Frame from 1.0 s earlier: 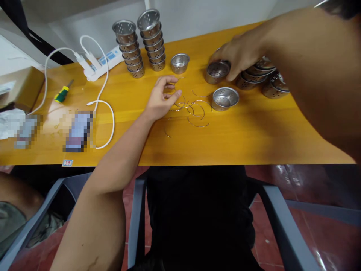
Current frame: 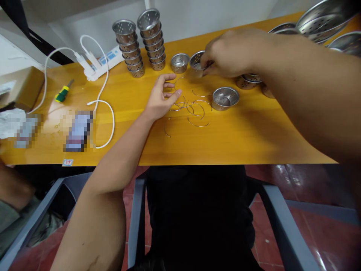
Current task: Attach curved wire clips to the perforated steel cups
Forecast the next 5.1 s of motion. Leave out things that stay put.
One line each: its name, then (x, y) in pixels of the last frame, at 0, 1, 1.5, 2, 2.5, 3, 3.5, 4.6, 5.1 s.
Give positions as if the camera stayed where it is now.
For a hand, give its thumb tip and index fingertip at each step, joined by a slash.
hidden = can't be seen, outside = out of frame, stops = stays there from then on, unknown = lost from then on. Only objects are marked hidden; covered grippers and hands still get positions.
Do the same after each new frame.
perforated steel cup: (225, 99) (204, 88) (191, 81) (160, 80) (166, 83) (169, 86) (170, 82) stops
perforated steel cup: (199, 63) (219, 65) stops
curved wire clip: hidden hidden hidden hidden hidden (182, 107) (186, 96) (196, 80) (195, 80)
left hand: (178, 91)/(174, 78) (178, 90)/(176, 81) (189, 112)/(184, 76) (175, 79)/(162, 77) (179, 78)/(172, 81) (183, 79)/(178, 82) (188, 89)/(170, 68) (187, 91)/(173, 67) (188, 90)/(169, 66)

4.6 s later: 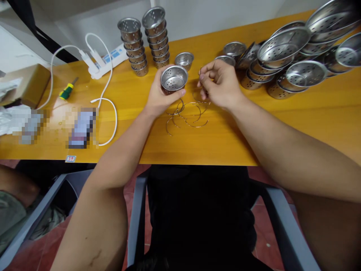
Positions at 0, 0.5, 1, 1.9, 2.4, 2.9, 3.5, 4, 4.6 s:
perforated steel cup: (174, 80) (172, 79) (178, 84) (185, 90) (180, 90) (181, 90) (182, 90) (180, 88) (180, 81)
curved wire clip: (200, 78) (199, 78) (195, 77) (193, 82) (191, 86) (188, 90) (189, 91) (187, 87) hidden
left hand: (190, 90)/(177, 66) (192, 89)/(173, 64) (190, 95)/(179, 72) (194, 108)/(187, 78) (189, 89)/(189, 87) unknown
right hand: (188, 78)/(200, 76) (190, 74)/(195, 74) (188, 75)/(194, 76) (181, 83)/(190, 82) (182, 90)/(193, 89) (181, 88)/(193, 89) (181, 91)/(193, 89) (180, 90)/(189, 80) (178, 101)/(175, 91)

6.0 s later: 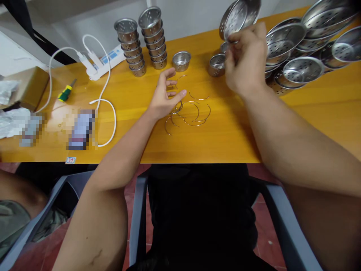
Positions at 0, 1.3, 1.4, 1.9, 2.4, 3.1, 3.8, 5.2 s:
perforated steel cup: (239, 20) hidden hidden hidden hidden (239, 76) stops
perforated steel cup: (181, 61) (181, 61) (181, 61) (181, 61) (181, 61) (177, 60) (171, 81) (172, 78)
curved wire clip: hidden (208, 113) (208, 113) (208, 113) (208, 113) (208, 113) (208, 113) (200, 78)
left hand: (181, 91)/(174, 70) (182, 92)/(178, 76) (182, 92)/(178, 76) (182, 91)/(180, 79) (181, 91)/(175, 76) (174, 86)/(164, 70) (179, 91)/(161, 59) (181, 85)/(166, 59)
right hand: (229, 59)/(218, 44) (196, 80)/(202, 70) (197, 80)/(204, 74) (218, 76)/(213, 74) (201, 73)/(197, 65) (179, 74)/(178, 76) (204, 116)/(194, 95) (188, 81)/(198, 82)

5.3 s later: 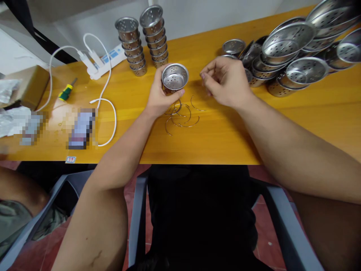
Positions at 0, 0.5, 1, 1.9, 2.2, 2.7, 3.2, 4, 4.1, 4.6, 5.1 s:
perforated steel cup: (174, 78) (180, 86) (180, 83) (187, 89) (187, 90) (183, 90) (183, 90) (180, 78) (179, 77) (181, 82) (185, 78)
curved wire clip: (204, 75) (193, 82) (194, 80) (196, 79) (193, 80) (188, 91) (186, 93) hidden hidden hidden hidden
left hand: (183, 87)/(171, 60) (190, 103)/(180, 77) (191, 92)/(181, 67) (191, 111)/(188, 76) (192, 108)/(189, 80) (189, 107)/(187, 79) (189, 106)/(188, 79) (190, 90)/(177, 57) (189, 91)/(177, 56) (187, 95)/(179, 73) (185, 100)/(177, 71)
right hand: (189, 77)/(201, 79) (183, 80)/(188, 83) (182, 80)/(190, 82) (185, 79)/(191, 81) (185, 77)/(190, 81) (183, 92)/(194, 89) (180, 94)/(194, 92) (192, 83)/(183, 79) (191, 84)/(182, 80) (179, 103)/(174, 87) (186, 89)/(185, 89)

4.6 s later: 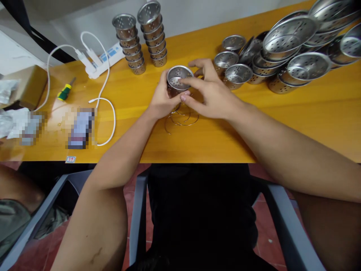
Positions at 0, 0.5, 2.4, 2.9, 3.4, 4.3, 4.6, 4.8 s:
perforated steel cup: (179, 80) (184, 76) (229, 52) stops
stack of perforated steel cups: (131, 50) (131, 50) (131, 50) (128, 49) (126, 48) (125, 40) (129, 57) (133, 74)
perforated steel cup: (124, 24) (124, 24) (124, 24) (121, 25) (118, 27) (115, 11) (122, 33) (130, 58)
left hand: (186, 93)/(178, 71) (184, 99)/(176, 69) (128, 72)/(114, 53) unknown
right hand: (178, 101)/(172, 86) (185, 87)/(184, 87) (183, 94)/(187, 93) (184, 91)/(189, 93) stops

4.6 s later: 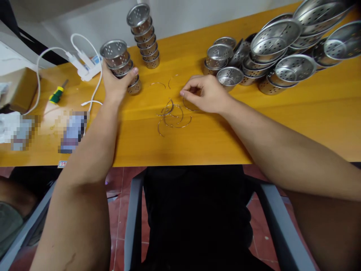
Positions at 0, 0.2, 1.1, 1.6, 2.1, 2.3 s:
stack of perforated steel cups: (118, 61) (123, 78) (124, 83) stops
perforated steel cup: (107, 41) (114, 62) (112, 62) (175, 82) (167, 85) (162, 83)
right hand: (174, 97)/(182, 97) (175, 96)/(182, 97) (197, 107)/(195, 109) (197, 112)/(194, 113) (194, 119)/(193, 116) (194, 115)/(195, 114)

